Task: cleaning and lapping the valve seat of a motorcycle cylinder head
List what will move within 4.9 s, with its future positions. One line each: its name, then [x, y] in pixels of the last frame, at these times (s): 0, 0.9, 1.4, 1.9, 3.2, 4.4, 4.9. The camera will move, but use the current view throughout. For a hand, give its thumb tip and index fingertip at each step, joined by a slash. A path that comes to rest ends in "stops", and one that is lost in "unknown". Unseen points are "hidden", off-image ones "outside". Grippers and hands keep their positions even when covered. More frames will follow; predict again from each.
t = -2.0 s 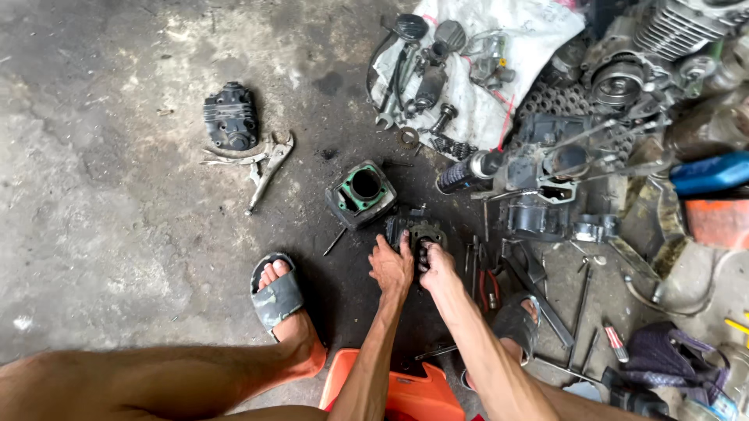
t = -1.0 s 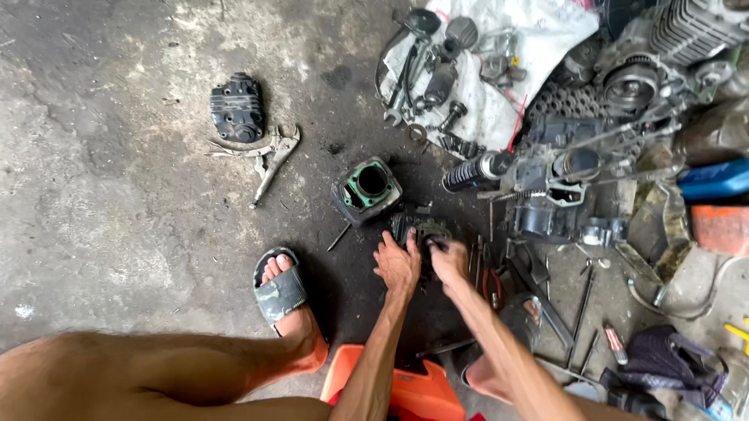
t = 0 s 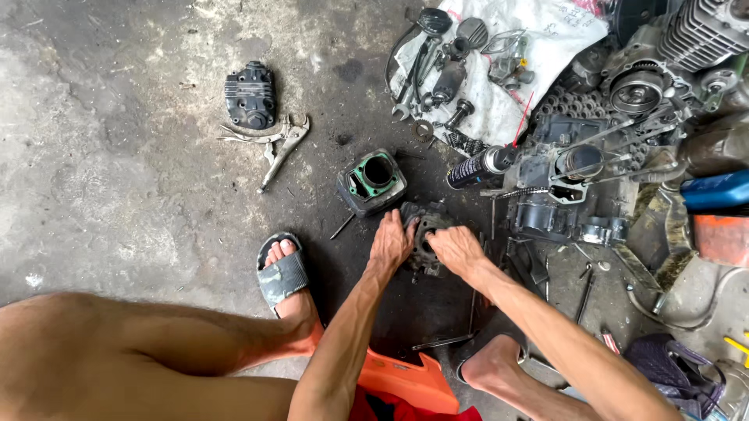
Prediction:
left hand: [417, 220]/[399, 216] [443, 288]/[418, 219] [422, 295]/[427, 222] stops
right hand: [436, 241]/[437, 245] [436, 242]/[439, 249] [434, 257]/[436, 258] [437, 257]/[436, 254] [434, 248]/[440, 254] [434, 260]/[437, 263] [440, 249]/[444, 255]

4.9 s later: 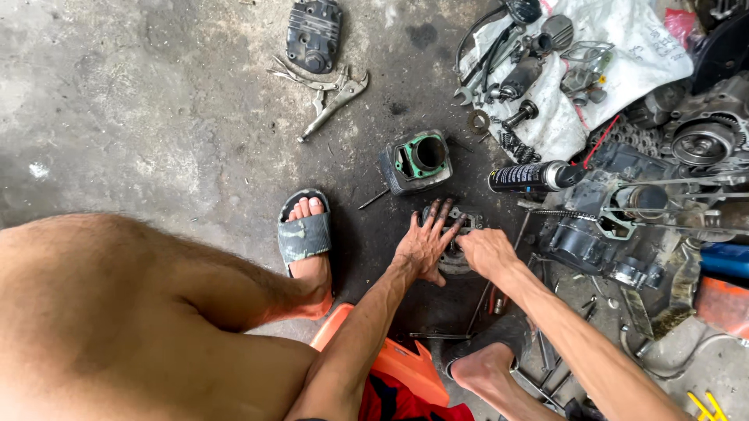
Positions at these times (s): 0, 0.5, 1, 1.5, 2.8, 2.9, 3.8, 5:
small dark piece of abrasive cloth: hidden hidden [463, 245] [461, 245] hidden hidden hidden [512, 243]
left hand: [441, 289]/[464, 218] [440, 289]/[463, 218] [438, 288]/[462, 218] [440, 287]/[463, 217] [446, 287]/[470, 217] [445, 288]/[469, 217] [444, 287]/[467, 216] [461, 290]/[467, 215]
right hand: [468, 246]/[468, 252] [469, 246]/[468, 252] [466, 255]/[465, 253] [465, 256]/[464, 249] [465, 245]/[465, 260] [465, 242]/[464, 261] [453, 236]/[458, 253] [505, 248]/[502, 247]

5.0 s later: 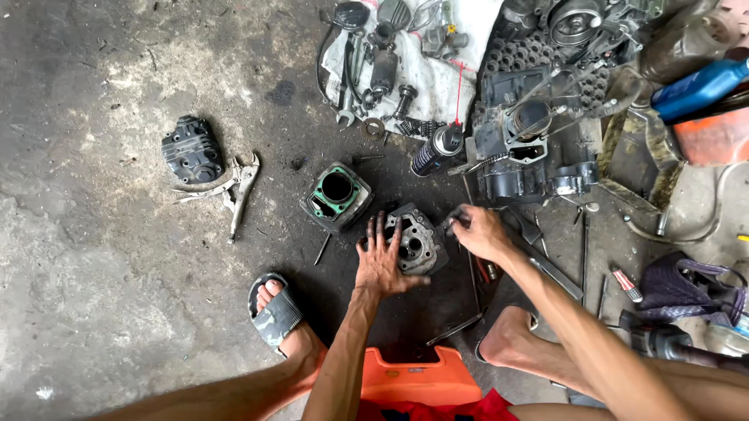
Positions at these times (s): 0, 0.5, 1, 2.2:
grey metal cylinder head: [410, 242] [400, 240] [402, 235] [410, 216]
small dark piece of abrasive cloth: [454, 219] [453, 229] [442, 230] [451, 234]
left hand: [431, 288]/[400, 220] [402, 252]/[368, 247] [384, 242]/[372, 245] [426, 206]/[422, 195]

